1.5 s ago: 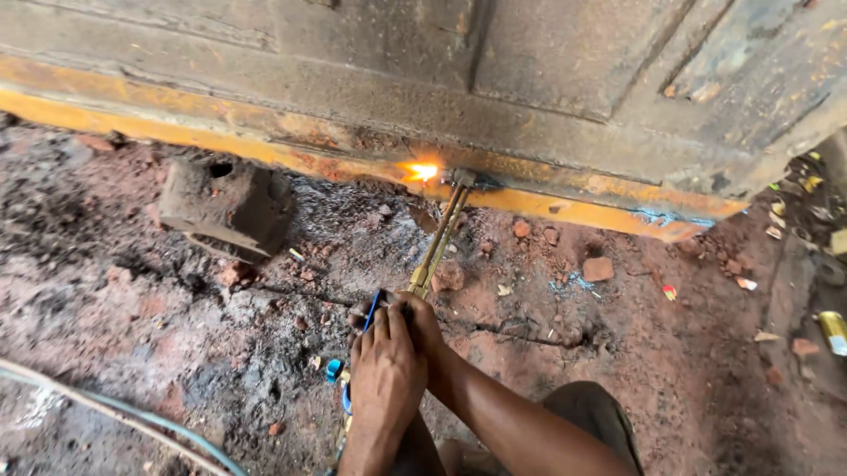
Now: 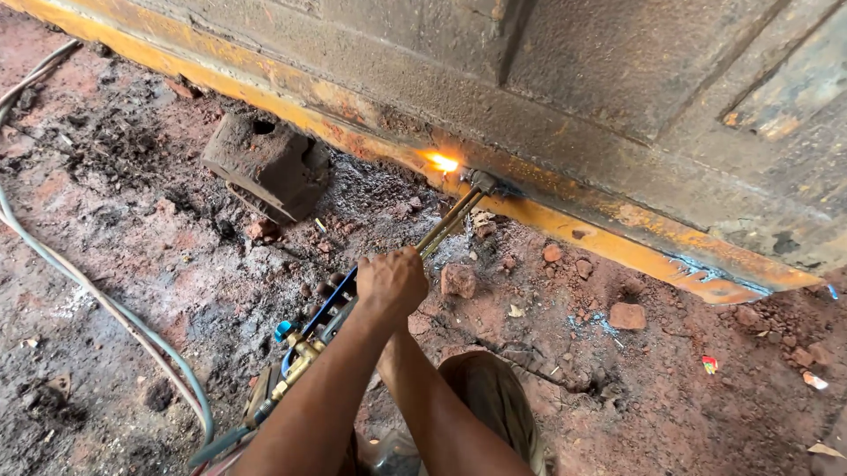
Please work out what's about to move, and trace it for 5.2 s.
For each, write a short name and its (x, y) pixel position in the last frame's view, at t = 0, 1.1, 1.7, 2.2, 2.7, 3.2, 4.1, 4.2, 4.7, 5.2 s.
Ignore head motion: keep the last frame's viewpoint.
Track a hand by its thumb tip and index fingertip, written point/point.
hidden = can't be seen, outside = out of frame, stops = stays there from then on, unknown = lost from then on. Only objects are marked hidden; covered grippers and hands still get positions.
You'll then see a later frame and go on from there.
left hand: (411, 271)/(406, 267) (409, 254)/(400, 277) (410, 261)/(400, 269) (406, 258)/(399, 274) (406, 257)/(397, 278) (406, 259)/(398, 273) stops
right hand: (380, 247)/(362, 249) (412, 234)/(392, 252) (378, 252)/(370, 279) (383, 234)/(365, 256) (373, 239)/(355, 262) (403, 259)/(381, 263) (370, 271)/(378, 297) (369, 274)/(379, 298) (364, 253)/(349, 274) (363, 247)/(340, 256)

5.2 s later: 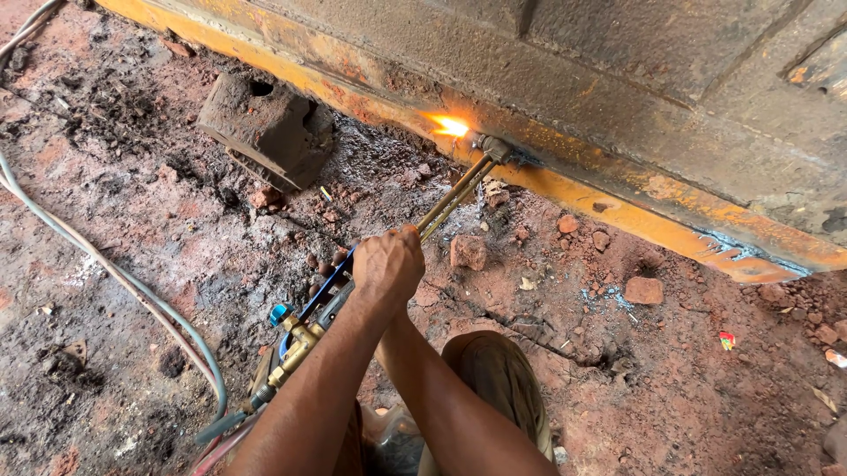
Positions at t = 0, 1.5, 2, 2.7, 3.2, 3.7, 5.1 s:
left hand: (412, 238)/(402, 246) (415, 240)/(404, 253) (416, 243)/(406, 250) (420, 235)/(410, 252) (421, 240)/(410, 258) (417, 232)/(408, 268) (415, 236)/(405, 253)
right hand: (368, 220)/(344, 229) (409, 212)/(389, 230) (424, 210)/(410, 237) (411, 224)/(391, 253) (421, 219)/(407, 253) (420, 219)/(408, 263) (407, 229)/(373, 245)

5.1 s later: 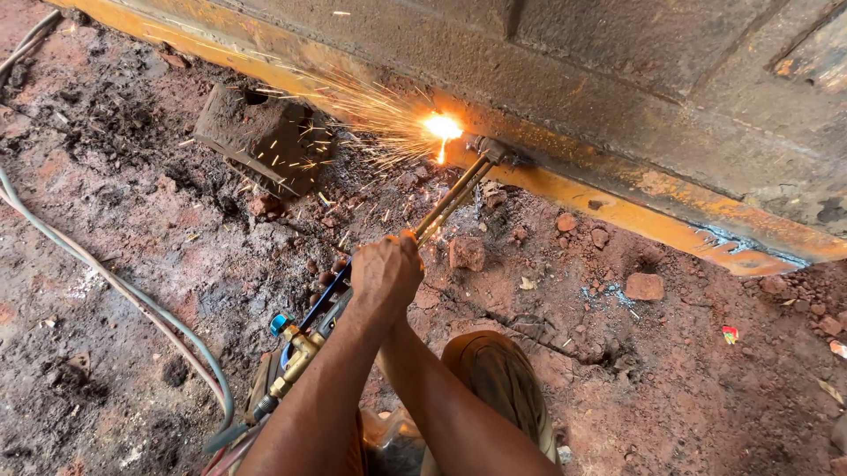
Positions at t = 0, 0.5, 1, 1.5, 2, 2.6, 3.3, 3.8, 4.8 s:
right hand: (403, 232)/(370, 248) (396, 237)/(372, 246) (356, 228)/(348, 254) (398, 215)/(382, 241) (379, 215)/(362, 238) (407, 223)/(394, 253) (420, 220)/(395, 239) (400, 232)/(368, 235) (402, 232)/(360, 232)

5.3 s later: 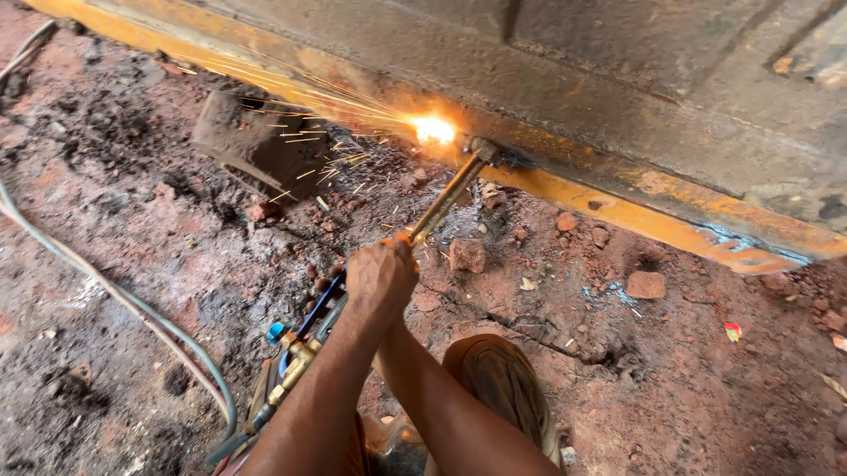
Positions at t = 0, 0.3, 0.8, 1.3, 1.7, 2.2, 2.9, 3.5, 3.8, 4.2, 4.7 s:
brass gas cutting torch with hoses: (380, 267) (378, 269) (356, 265) (375, 182) (361, 213) (358, 215) (365, 257) (372, 278) (369, 271) (376, 283) (370, 272)
left hand: (406, 246)/(393, 264) (395, 254)/(391, 256) (371, 256)/(370, 248) (380, 197)/(369, 160) (380, 214)/(371, 222) (374, 221)/(364, 219) (369, 274)/(353, 269) (342, 368)/(271, 312) (332, 419)/(269, 369) (338, 392)/(316, 388) (326, 408)/(283, 377)
right hand: (422, 250)/(438, 261) (371, 263)/(378, 283) (324, 297)/(346, 316) (368, 173)/(324, 172) (344, 265)/(350, 251) (332, 256)/(340, 241) (299, 317)/(285, 309) (336, 295)/(311, 288) (332, 282)/(310, 275) (341, 280)/(328, 279) (336, 287)/(329, 265)

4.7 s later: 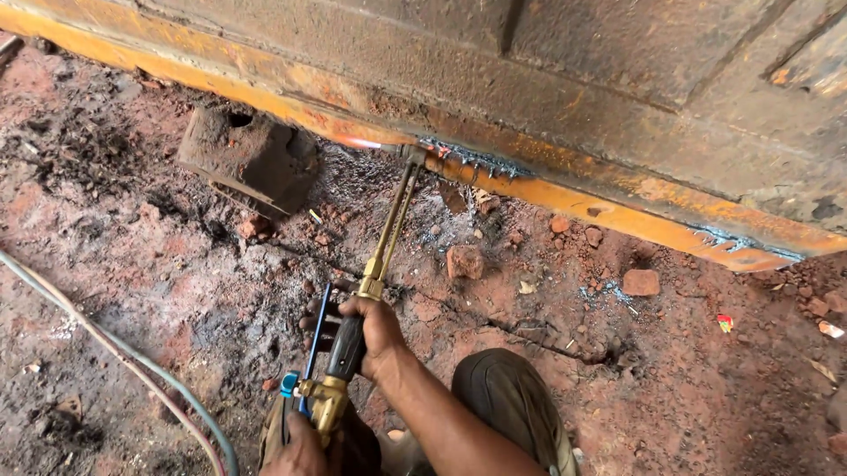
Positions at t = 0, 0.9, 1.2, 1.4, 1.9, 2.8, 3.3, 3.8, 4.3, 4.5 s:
brass gas cutting torch with hoses: (371, 287) (369, 297) (335, 290) (356, 259) (438, 264) (535, 328) (516, 285) (499, 278) (507, 283) (507, 285)
left hand: (333, 429)/(288, 399) (286, 404)/(282, 397) (264, 398)/(252, 383) (305, 340)/(282, 340) (446, 362)/(446, 359) outside (512, 430)/(502, 413) (482, 357)/(470, 332) (511, 330)/(496, 287) (507, 335)/(498, 288)
right hand: (339, 307)/(329, 283) (334, 299)/(327, 295) (294, 309)/(298, 293) (323, 278)/(330, 259) (412, 286)/(420, 286) (539, 401)/(525, 347) (503, 327)/(505, 315) (489, 310)/(491, 299) (501, 316)/(501, 315) (498, 326)/(502, 312)

